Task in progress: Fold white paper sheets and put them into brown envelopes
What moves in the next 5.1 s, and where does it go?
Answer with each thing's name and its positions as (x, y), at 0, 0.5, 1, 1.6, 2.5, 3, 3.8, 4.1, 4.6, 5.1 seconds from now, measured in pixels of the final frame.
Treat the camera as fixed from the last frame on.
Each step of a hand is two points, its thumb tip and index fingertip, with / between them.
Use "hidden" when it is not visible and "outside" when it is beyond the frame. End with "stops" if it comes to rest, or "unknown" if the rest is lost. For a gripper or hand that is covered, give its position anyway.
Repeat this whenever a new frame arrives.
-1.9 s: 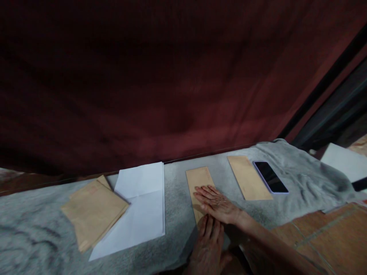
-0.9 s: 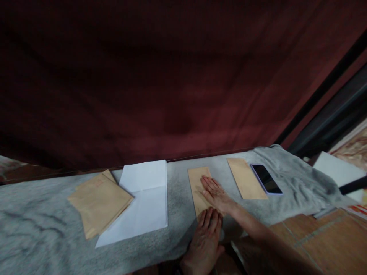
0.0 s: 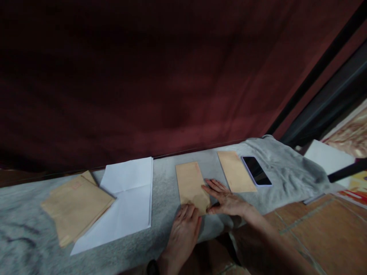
brown envelope: (193, 187) (192, 188) (192, 188) (194, 187) (193, 186) (192, 185) (233, 167) (233, 169) stops
left hand: (197, 217)/(200, 216) (203, 194)/(199, 181) (194, 193)/(184, 180) (198, 201)/(192, 185) (202, 211)/(197, 192) (201, 210)/(196, 191) (201, 209)/(200, 191) (202, 209)/(202, 192) (201, 212)/(202, 195) (159, 193)/(151, 184)
right hand: (209, 213)/(203, 188) (208, 215)/(202, 188) (208, 213)/(202, 187) (200, 185)/(196, 175) (206, 186)/(203, 183) unknown

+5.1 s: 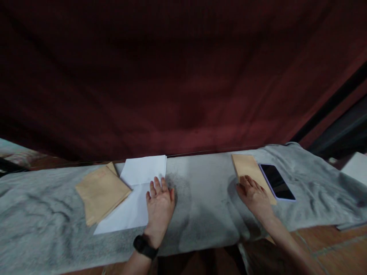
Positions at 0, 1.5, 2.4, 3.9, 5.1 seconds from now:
white paper sheet: (140, 189) (198, 191) (199, 189) (197, 192) (200, 193)
left hand: (171, 191)/(164, 181) (206, 202)/(204, 187) (198, 204)/(196, 189) (201, 201)/(203, 185) (200, 200)/(204, 184)
right hand: (240, 187)/(241, 179) (217, 189)/(214, 178) (204, 199)/(204, 185) (198, 182)/(195, 174) (201, 191)/(199, 180)

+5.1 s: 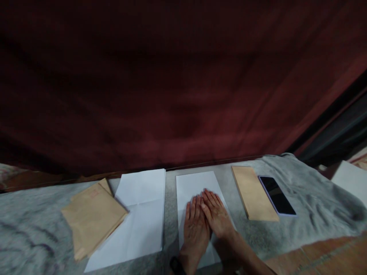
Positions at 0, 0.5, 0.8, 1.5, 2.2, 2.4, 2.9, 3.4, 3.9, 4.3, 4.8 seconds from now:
left hand: (203, 218)/(206, 200) (189, 204)/(183, 191) (196, 201)/(196, 188) (186, 199)/(182, 187) (197, 232)/(191, 211) (197, 234)/(186, 212) (204, 230)/(205, 210) (189, 225)/(185, 207) (208, 269)/(212, 237) (196, 265)/(211, 243) (183, 230)/(188, 214)
right hand: (203, 208)/(201, 195) (210, 206)/(214, 191) (206, 214)/(206, 197) (209, 218)/(211, 200) (212, 223)/(211, 204) (219, 220)/(220, 201) (209, 223)/(207, 204) (220, 219)/(219, 202) (230, 214)/(221, 201) (232, 218)/(220, 206) (229, 212)/(222, 211)

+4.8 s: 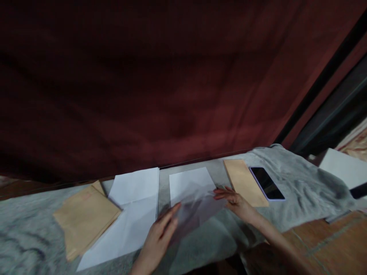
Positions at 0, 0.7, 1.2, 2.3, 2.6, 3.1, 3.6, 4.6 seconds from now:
left hand: (174, 221)/(181, 207) (178, 210)/(176, 216) (173, 213)/(174, 211) (207, 229)/(206, 208) (209, 233)/(205, 209) (213, 244)/(205, 215) (203, 236)/(201, 218) (194, 203)/(185, 190)
right hand: (220, 202)/(214, 203) (219, 192)/(218, 192) (219, 198)/(215, 189) (220, 201)/(214, 192) (204, 202)/(200, 193) (193, 198)/(191, 187) (192, 198)/(191, 186) (199, 201)/(195, 189)

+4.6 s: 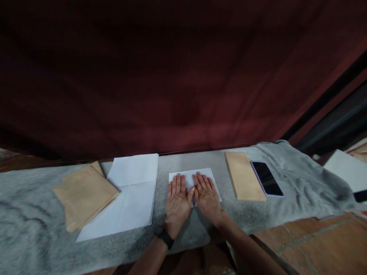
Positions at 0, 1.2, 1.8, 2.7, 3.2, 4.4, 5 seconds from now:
left hand: (191, 191)/(184, 178) (191, 193)/(191, 179) (194, 196)/(194, 182) (184, 186)/(181, 174) (190, 190)/(193, 176) (184, 188)/(181, 176) (182, 188)/(178, 176)
right hand: (196, 189)/(194, 177) (199, 190)/(198, 176) (197, 192)/(195, 180) (203, 182)/(206, 171) (191, 183)/(191, 175) (202, 182)/(205, 171) (205, 184)/(209, 172)

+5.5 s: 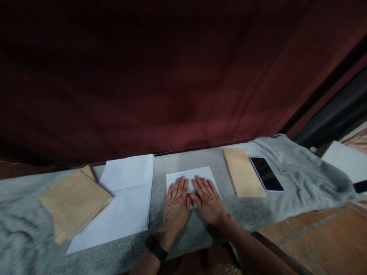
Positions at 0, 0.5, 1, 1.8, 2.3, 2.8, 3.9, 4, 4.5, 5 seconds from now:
white paper sheet: (192, 188) (191, 189) (190, 189) (194, 182) (196, 183) (186, 192) (191, 193) stops
left hand: (186, 197)/(188, 182) (181, 193)/(175, 181) (172, 188)/(167, 177) (169, 178)/(171, 173) (182, 188)/(178, 176) (168, 185)/(162, 168) (188, 199)/(192, 181) (187, 198)/(191, 181) (183, 195)/(179, 181) (179, 194)/(173, 181)
right hand: (194, 196)/(192, 182) (203, 192)/(204, 177) (200, 196)/(203, 178) (196, 198)/(192, 182) (212, 177)/(206, 175) (214, 195)/(209, 185) (191, 193)/(189, 179) (190, 193)/(189, 180) (196, 191)/(198, 177) (205, 189)/(208, 175)

